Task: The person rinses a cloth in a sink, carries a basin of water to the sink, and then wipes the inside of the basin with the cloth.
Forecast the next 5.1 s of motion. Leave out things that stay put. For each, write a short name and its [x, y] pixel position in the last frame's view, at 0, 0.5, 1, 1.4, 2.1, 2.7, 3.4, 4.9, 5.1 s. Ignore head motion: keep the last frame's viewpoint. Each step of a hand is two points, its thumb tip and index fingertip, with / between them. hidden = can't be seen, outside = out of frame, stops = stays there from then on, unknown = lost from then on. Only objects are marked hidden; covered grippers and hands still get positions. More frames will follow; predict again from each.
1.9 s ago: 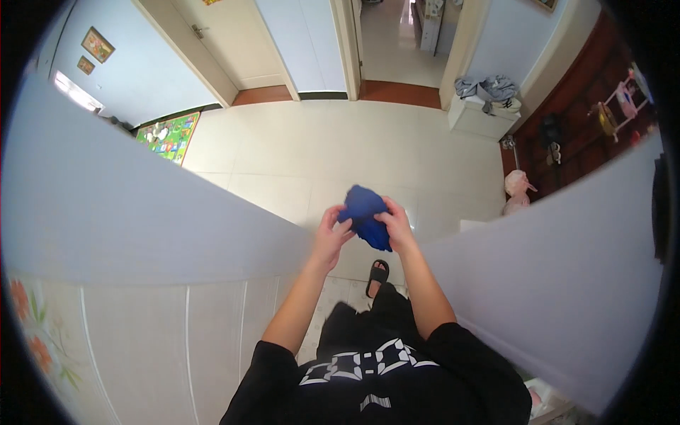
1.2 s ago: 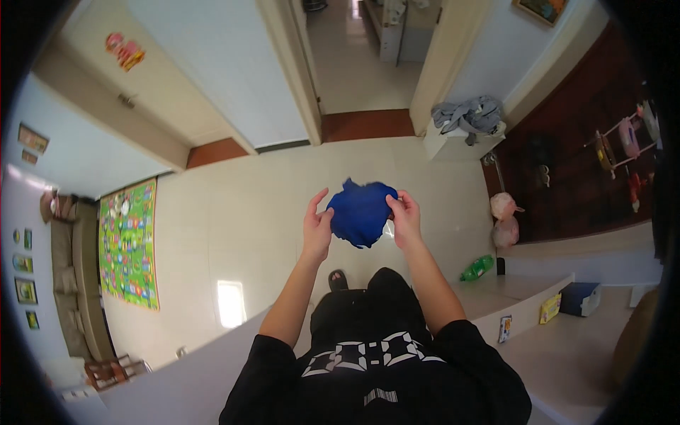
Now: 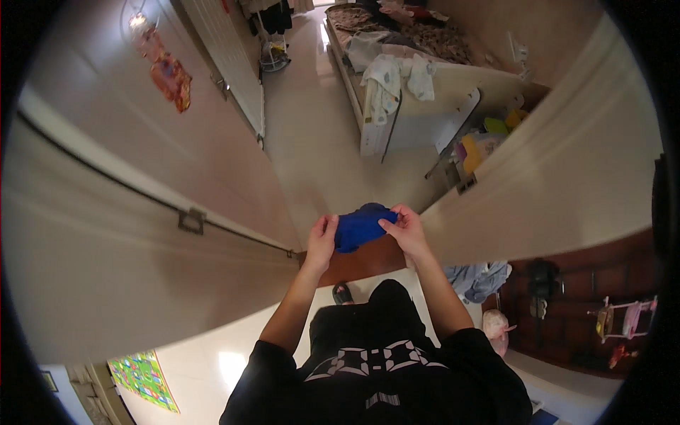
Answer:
blue cloth: [361, 226] [341, 109] [318, 60] [312, 35] [300, 2] outside outside outside outside
left hand: [335, 215]/[339, 218] [324, 107]/[315, 97] [313, 64]/[311, 62] [309, 28]/[308, 33] [294, 2]/[296, 6] outside outside outside outside
right hand: [382, 218]/[388, 212] [359, 101]/[363, 87] [326, 55]/[325, 49] [320, 34]/[320, 29] outside outside outside outside [330, 3]/[331, 4]

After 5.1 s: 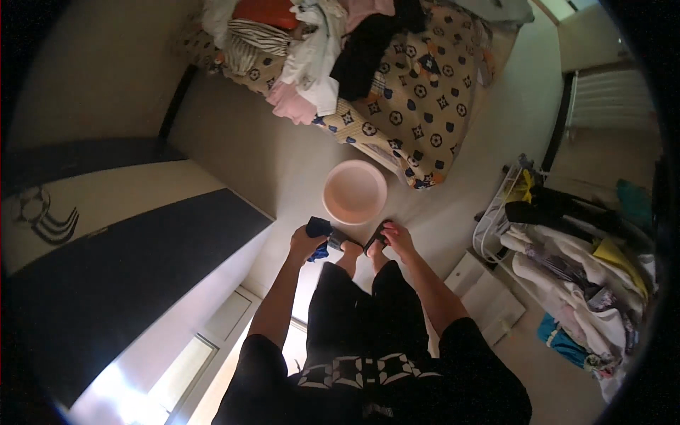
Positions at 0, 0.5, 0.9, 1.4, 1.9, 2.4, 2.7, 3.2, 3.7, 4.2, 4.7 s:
blue cloth: [318, 234] [322, 204] [324, 194] [320, 207] [364, 224] [486, 191] [536, 132] [570, 48] [576, 9] hidden hidden
pink plastic basin: [355, 192] [355, 192] [354, 190] [360, 208] [424, 247] [532, 244] [571, 196] [598, 104] [605, 52] hidden hidden
left hand: [328, 237]/[321, 230] [331, 204]/[329, 200] [327, 194]/[327, 192] [323, 208]/[324, 202] [370, 227]/[372, 213] [497, 189]/[497, 172] [547, 130]/[540, 109] [575, 46]/[569, 39] [579, 8]/[574, 6] unknown
right hand: [383, 229]/[382, 224] [394, 215]/[398, 211] [384, 201]/[388, 201] [396, 223]/[394, 224] [456, 271]/[451, 268] [548, 268]/[544, 265] [579, 230]/[574, 227] [609, 142]/[604, 140] [620, 86]/[617, 85] [619, 61]/[616, 59] unknown

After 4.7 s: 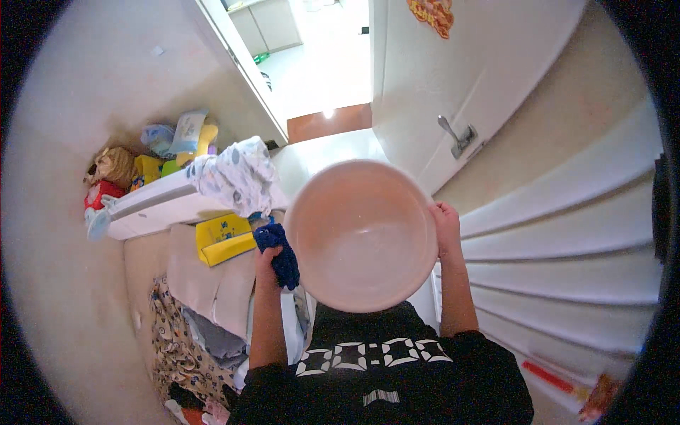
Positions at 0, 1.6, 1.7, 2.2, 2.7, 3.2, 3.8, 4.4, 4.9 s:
blue cloth: [278, 254] [277, 16] [277, 9] outside outside outside outside outside outside
pink plastic basin: [362, 236] [313, 12] [311, 6] outside outside outside outside outside outside
left hand: [277, 247]/[278, 233] [278, 14]/[280, 14] [279, 7]/[280, 8] outside outside outside outside outside outside
right hand: [429, 204]/[425, 207] [348, 7]/[347, 9] outside/[342, 2] outside outside outside outside outside outside

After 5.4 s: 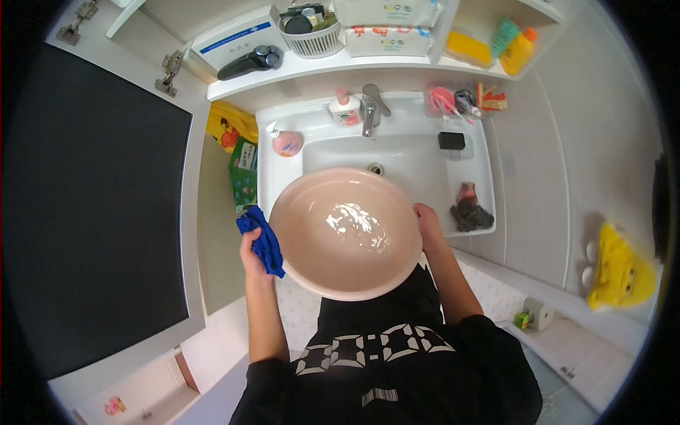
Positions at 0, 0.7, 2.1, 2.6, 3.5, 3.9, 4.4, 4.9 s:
blue cloth: [262, 240] [263, 205] [282, 133] [306, 115] [304, 222] [310, 226] stops
pink plastic basin: [345, 234] [340, 214] [329, 195] [329, 196] [362, 187] stops
left hand: [256, 228]/[262, 218] [257, 191]/[261, 182] [281, 113]/[287, 113] [303, 97]/[310, 102] [303, 209]/[308, 206] stops
right hand: [406, 212]/[406, 214] [398, 198]/[390, 201] [375, 215]/[362, 217] [366, 223]/[357, 225] [412, 145]/[413, 141] [371, 113]/[371, 91] [376, 105]/[368, 91] [378, 105]/[368, 91]

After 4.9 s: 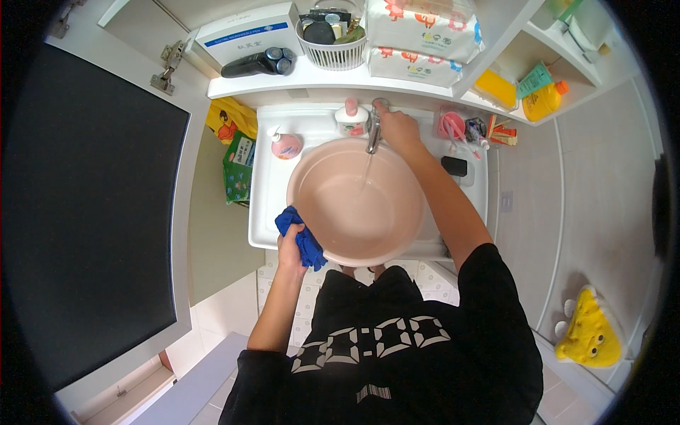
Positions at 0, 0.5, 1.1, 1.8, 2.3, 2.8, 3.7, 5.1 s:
blue cloth: [303, 238] [302, 243] [310, 242] [307, 252] [306, 260] [309, 261] stops
pink plastic basin: [356, 202] [357, 209] [378, 225] [374, 229] [365, 231] [368, 231] [368, 231] [374, 234]
dark gray scrubbing rag: hidden hidden [464, 240] [394, 206] [384, 221] [339, 208] [385, 204] [330, 249]
left hand: [301, 223]/[305, 219] [300, 230]/[305, 223] [313, 229]/[320, 220] [313, 244]/[312, 234] [311, 251]/[309, 242] [312, 254]/[311, 243] [315, 251]/[315, 240] [318, 255]/[317, 243]
right hand: [386, 121]/[378, 104] [387, 129]/[386, 107] [447, 253]/[467, 237] [400, 225]/[393, 209] [388, 228]/[387, 226] [348, 215]/[348, 210] [385, 216]/[385, 215] [341, 255]/[337, 249]

